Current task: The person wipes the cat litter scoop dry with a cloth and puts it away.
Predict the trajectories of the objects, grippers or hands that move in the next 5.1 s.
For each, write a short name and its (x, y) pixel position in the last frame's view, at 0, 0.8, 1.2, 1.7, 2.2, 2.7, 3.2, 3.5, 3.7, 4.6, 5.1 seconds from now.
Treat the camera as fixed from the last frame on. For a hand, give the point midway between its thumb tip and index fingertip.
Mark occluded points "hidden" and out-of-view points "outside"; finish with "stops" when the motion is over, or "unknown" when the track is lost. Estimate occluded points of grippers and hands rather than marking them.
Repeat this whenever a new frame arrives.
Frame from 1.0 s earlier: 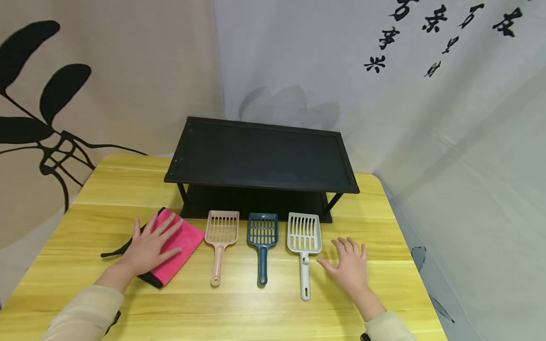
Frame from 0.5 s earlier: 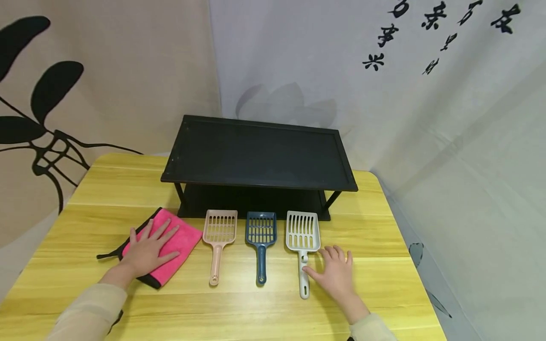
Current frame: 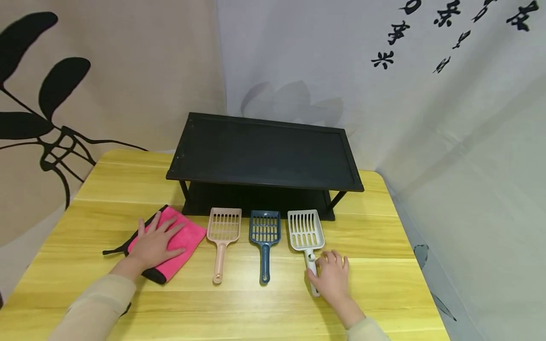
pink cloth with black trim: (166, 243) (166, 238) (165, 232) (173, 228) (200, 219) (220, 215) (240, 235) (241, 236) (240, 235) (216, 219) (236, 228)
white litter scoop: (307, 242) (311, 238) (316, 236) (306, 235) (292, 236) (276, 237) (268, 235) (269, 233) (269, 233) (269, 237) (258, 241)
left hand: (180, 236) (182, 229) (174, 221) (181, 217) (213, 211) (234, 211) (258, 236) (260, 234) (261, 236) (227, 217) (250, 228)
right hand: (306, 268) (320, 256) (327, 255) (319, 253) (307, 253) (290, 252) (280, 246) (282, 244) (283, 243) (287, 250) (277, 252)

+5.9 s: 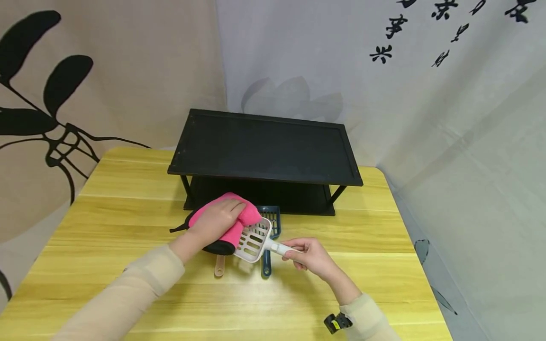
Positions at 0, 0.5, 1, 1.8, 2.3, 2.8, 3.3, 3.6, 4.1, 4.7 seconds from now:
pink cloth with black trim: (223, 222) (208, 215) (229, 221) (211, 222) (236, 222) (233, 222) (218, 220) (205, 219) (196, 233) (186, 233)
white litter scoop: (258, 241) (277, 230) (262, 229) (270, 231) (268, 226) (268, 229) (274, 227) (280, 226) (283, 229) (291, 204)
left hand: (236, 210) (216, 201) (239, 216) (224, 216) (245, 226) (241, 224) (228, 219) (213, 217) (202, 212) (192, 214)
right hand: (277, 249) (292, 250) (281, 253) (285, 255) (279, 251) (277, 252) (285, 252) (295, 252) (304, 249) (315, 221)

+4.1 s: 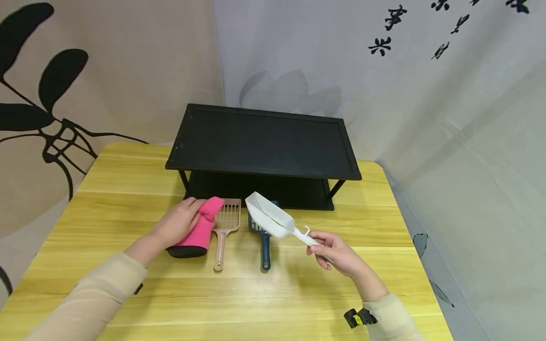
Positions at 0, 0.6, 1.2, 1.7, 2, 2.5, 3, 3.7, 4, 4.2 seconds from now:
pink cloth with black trim: (195, 228) (185, 229) (186, 227) (187, 227) (185, 227) stops
white litter scoop: (282, 224) (289, 199) (309, 165) (315, 159) (316, 158) (316, 157) (322, 147) (323, 140) stops
left hand: (201, 208) (190, 210) (191, 208) (192, 209) (190, 209) (189, 210) stops
right hand: (302, 244) (314, 215) (324, 185) (325, 179) (323, 183) (326, 194) (324, 182) (327, 175) (334, 179) (336, 187)

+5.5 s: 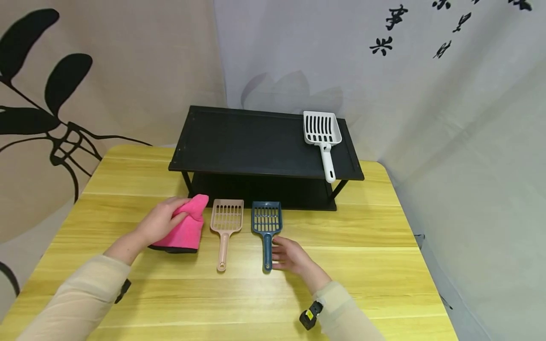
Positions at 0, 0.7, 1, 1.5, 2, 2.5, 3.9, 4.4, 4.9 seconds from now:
pink cloth with black trim: (183, 225) (183, 224) (185, 221) (216, 213) (236, 223) (239, 224) (235, 219) (232, 217) (225, 218)
blue litter scoop: (267, 227) (278, 230) (280, 228) (269, 231) (264, 231) (265, 223) (260, 235) stops
left hand: (185, 208) (186, 206) (187, 203) (221, 197) (252, 212) (256, 227) (254, 220) (248, 216) (240, 215)
right hand: (267, 241) (284, 237) (285, 236) (277, 238) (270, 237) (271, 230) (269, 235) stops

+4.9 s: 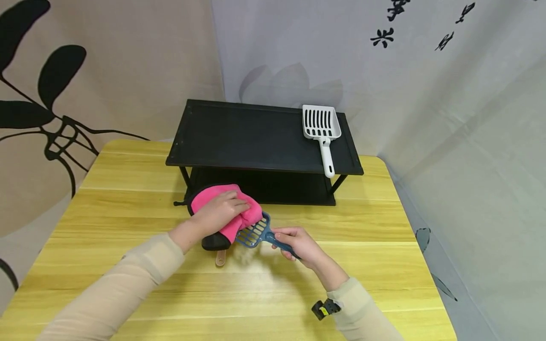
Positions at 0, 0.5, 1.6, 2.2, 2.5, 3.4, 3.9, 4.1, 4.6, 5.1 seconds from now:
pink cloth with black trim: (224, 214) (219, 211) (230, 215) (226, 209) (224, 208) (234, 216) (223, 209) (222, 204) (234, 210) (222, 204)
blue litter scoop: (258, 231) (266, 228) (262, 221) (268, 217) (269, 214) (265, 221) (270, 214) (270, 224) (266, 234) (276, 223)
left hand: (239, 210) (230, 197) (245, 205) (234, 198) (227, 191) (242, 201) (225, 193) (223, 189) (246, 200) (226, 193)
right hand: (266, 233) (276, 232) (267, 235) (273, 232) (274, 232) (262, 236) (275, 234) (282, 236) (280, 236) (293, 228)

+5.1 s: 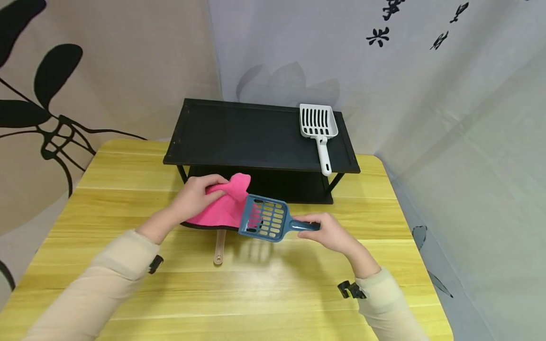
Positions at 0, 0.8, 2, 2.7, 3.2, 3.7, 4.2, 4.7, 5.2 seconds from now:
pink cloth with black trim: (219, 203) (178, 197) (152, 199) (152, 200) (154, 201) (153, 201) (151, 200) stops
blue litter scoop: (274, 221) (285, 169) (283, 155) (280, 141) (280, 135) stops
left hand: (224, 191) (169, 178) (133, 181) (134, 183) (136, 183) (135, 184) (132, 183) (129, 184) (128, 186)
right hand: (290, 226) (294, 185) (301, 183) (290, 171) (284, 168) (286, 164) (261, 206) (235, 226) (224, 231)

